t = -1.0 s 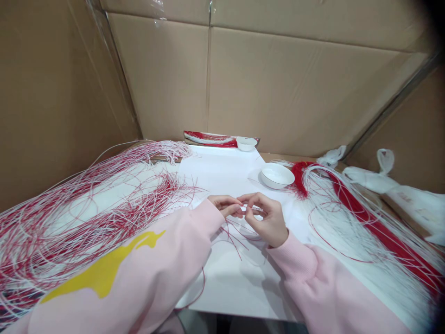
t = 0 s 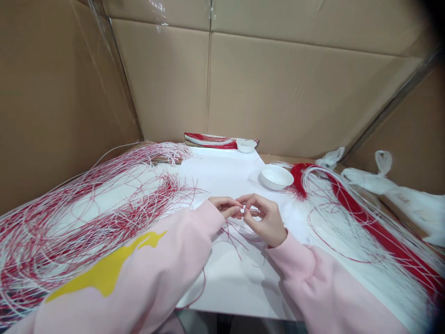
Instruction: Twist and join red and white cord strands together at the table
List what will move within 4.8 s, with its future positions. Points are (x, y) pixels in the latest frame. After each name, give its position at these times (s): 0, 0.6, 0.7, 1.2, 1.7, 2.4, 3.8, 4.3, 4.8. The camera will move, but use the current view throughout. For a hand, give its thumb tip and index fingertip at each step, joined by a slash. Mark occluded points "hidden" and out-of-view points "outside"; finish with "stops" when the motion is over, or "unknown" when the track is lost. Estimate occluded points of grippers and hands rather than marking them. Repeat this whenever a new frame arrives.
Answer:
left hand: (244, 209)/(241, 208) (241, 206)/(233, 208) (239, 205)/(232, 208) (238, 204)/(233, 207) (238, 204)/(234, 206) (236, 206)/(234, 208) (236, 209)/(234, 211) (236, 208)/(235, 210) (233, 208)/(235, 207)
right hand: (243, 211)/(246, 213) (237, 208)/(237, 209) (239, 207)/(239, 209) (249, 202)/(248, 198) (382, 232)/(378, 223) (240, 211)/(237, 210) (241, 212)/(238, 213) (244, 211)/(242, 213) (264, 205)/(264, 208)

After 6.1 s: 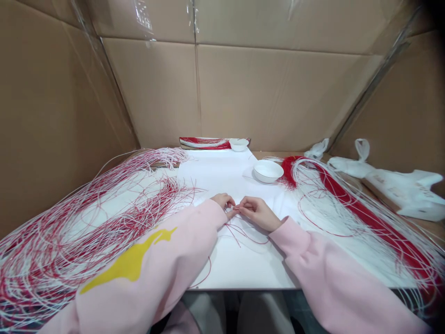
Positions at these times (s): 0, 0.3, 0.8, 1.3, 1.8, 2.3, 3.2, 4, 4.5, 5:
left hand: (237, 211)/(234, 207) (237, 211)/(234, 209) (240, 199)/(234, 200) (238, 201)/(234, 198) stops
right hand: (238, 209)/(240, 210) (238, 202)/(240, 204) (240, 198)/(240, 200) (242, 203)/(242, 203) stops

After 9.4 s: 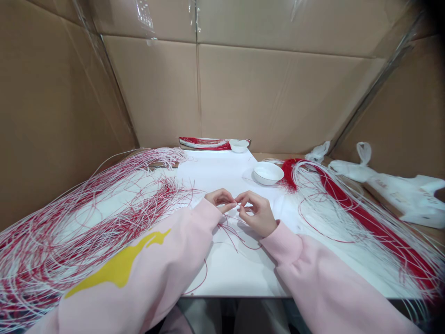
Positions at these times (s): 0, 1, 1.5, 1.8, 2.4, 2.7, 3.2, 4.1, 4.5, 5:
left hand: (239, 206)/(232, 202) (239, 207)/(234, 204) (236, 205)/(235, 206) (236, 205)/(234, 206) (233, 201)/(232, 200) (229, 203)/(233, 202) (227, 207)/(232, 203) (227, 209)/(225, 206) (227, 207)/(227, 207) (237, 204)/(234, 203)
right hand: (242, 208)/(243, 210) (240, 209)/(241, 210) (239, 207)/(241, 210) (237, 207)/(237, 207) (249, 198)/(248, 200) (253, 203)/(251, 205) (244, 214)/(242, 215) (239, 210)/(238, 212) (241, 208)/(239, 210) (240, 210)/(241, 210)

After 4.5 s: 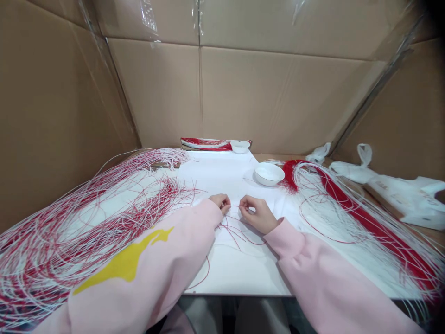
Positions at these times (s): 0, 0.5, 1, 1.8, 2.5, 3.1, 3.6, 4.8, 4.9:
left hand: (228, 207)/(229, 207) (239, 204)/(235, 203) (237, 204)/(235, 203) (238, 206)/(235, 204) stops

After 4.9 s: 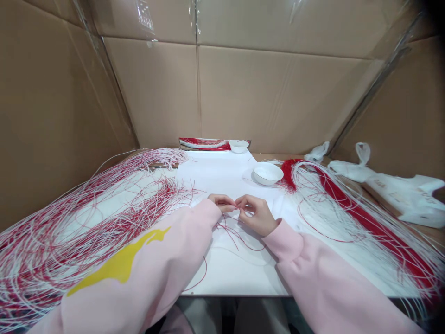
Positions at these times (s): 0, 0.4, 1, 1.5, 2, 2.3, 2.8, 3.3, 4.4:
right hand: (242, 212)/(242, 212) (242, 212)/(243, 212) (242, 213)/(242, 214) (242, 211)/(242, 212) (241, 210)/(241, 211) (241, 212)/(241, 212) (236, 211)/(235, 211) (237, 211)/(236, 211) (240, 208)/(237, 203)

